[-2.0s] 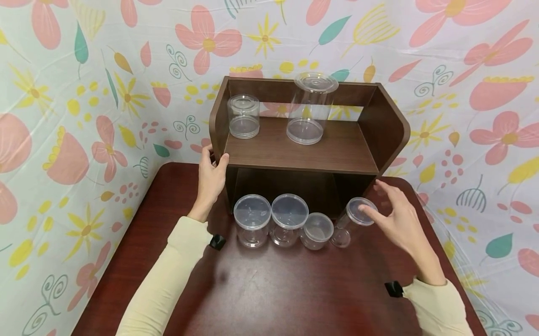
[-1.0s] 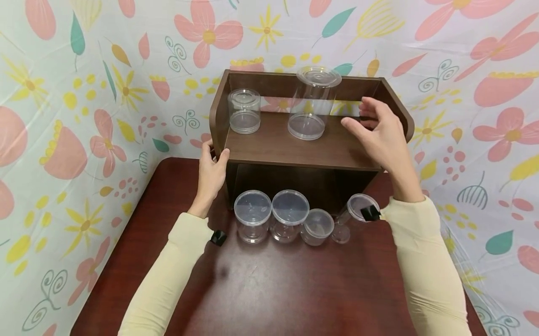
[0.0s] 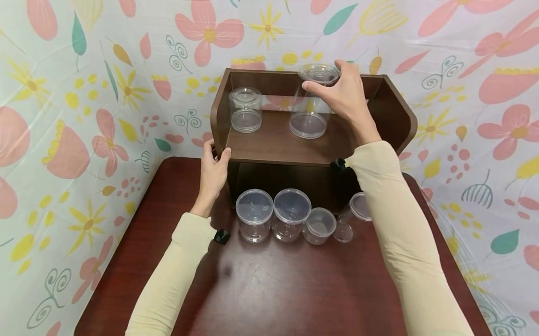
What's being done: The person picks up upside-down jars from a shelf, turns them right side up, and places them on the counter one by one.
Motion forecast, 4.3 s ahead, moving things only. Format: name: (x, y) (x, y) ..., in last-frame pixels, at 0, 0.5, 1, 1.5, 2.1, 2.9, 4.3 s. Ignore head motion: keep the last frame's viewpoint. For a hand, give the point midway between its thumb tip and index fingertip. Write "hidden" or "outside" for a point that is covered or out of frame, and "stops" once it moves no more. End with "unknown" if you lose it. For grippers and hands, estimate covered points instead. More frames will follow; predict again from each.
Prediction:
tall wide clear plastic jar: (313, 101) (313, 100) (314, 100) (334, 105) (348, 125) (361, 161) (319, 184)
left hand: (234, 144) (234, 144) (234, 143) (234, 143) (234, 143) (233, 142) (276, 185)
right hand: (330, 71) (326, 73) (327, 74) (361, 77) (393, 101) (408, 141) (363, 173)

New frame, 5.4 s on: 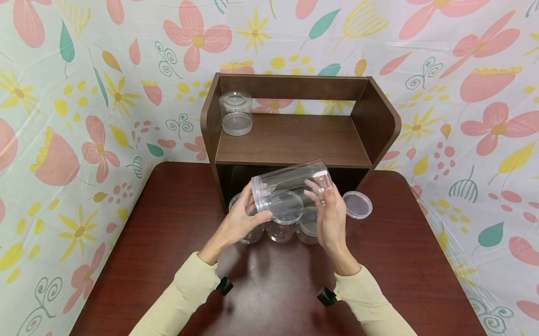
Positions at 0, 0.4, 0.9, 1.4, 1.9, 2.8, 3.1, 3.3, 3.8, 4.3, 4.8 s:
tall wide clear plastic jar: (291, 186) (285, 185) (264, 180) (241, 179) (223, 178) (190, 177) (187, 182) (187, 187) (197, 201) (207, 212) (212, 217)
left hand: (274, 194) (266, 187) (241, 180) (216, 175) (200, 171) (175, 166) (176, 170) (180, 175) (195, 188) (207, 200) (214, 206)
right hand: (331, 178) (333, 178) (383, 164) (388, 156) (379, 158) stops

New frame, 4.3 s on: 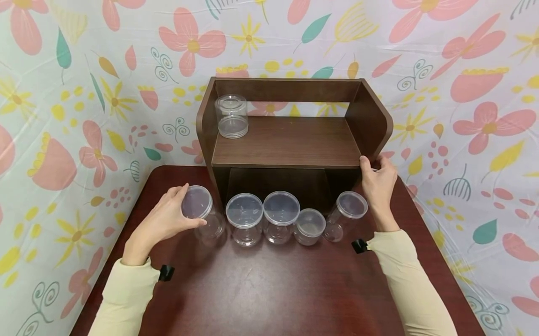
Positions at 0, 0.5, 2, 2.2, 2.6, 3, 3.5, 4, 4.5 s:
tall wide clear plastic jar: (204, 215) (209, 219) (213, 221) stops
left hand: (204, 203) (211, 209) (220, 211) (218, 202) (220, 186) (237, 153) (249, 121) (241, 106) (243, 102)

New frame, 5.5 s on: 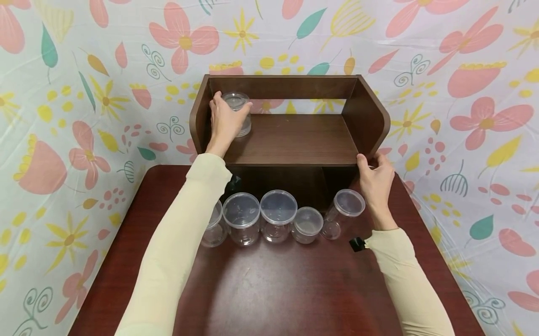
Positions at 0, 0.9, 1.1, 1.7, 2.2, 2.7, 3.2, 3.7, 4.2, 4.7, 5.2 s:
short clear plastic jar: (237, 115) (253, 125) (252, 131) (250, 147) (263, 163) (276, 178) (282, 194) (286, 202) (288, 204) (291, 206) (303, 203)
left hand: (243, 96) (257, 106) (255, 111) (247, 129) (255, 147) (269, 164) (276, 178) (280, 189) (282, 192) (281, 193) (262, 184)
right hand: (371, 156) (369, 155) (368, 155) (370, 159) (377, 164) (353, 184) (321, 205) (308, 213) (303, 213) (308, 212) (321, 205)

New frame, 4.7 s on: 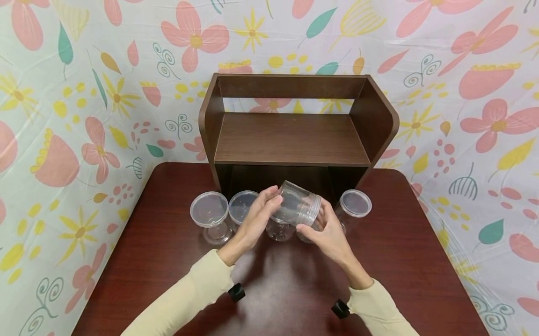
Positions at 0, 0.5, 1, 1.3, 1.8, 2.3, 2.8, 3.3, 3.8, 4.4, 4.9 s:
short clear plastic jar: (297, 205) (309, 202) (329, 194) (343, 189) (377, 181) (416, 177) (422, 182) (405, 193) (389, 206) (371, 218) (367, 223)
left hand: (287, 192) (269, 183) (244, 171) (226, 165) (209, 154) (220, 147) (225, 147) stops
right hand: (313, 211) (327, 205) (350, 195) (366, 189) (402, 179) (442, 174) (440, 178) (422, 190) (401, 203) (386, 216) (381, 220)

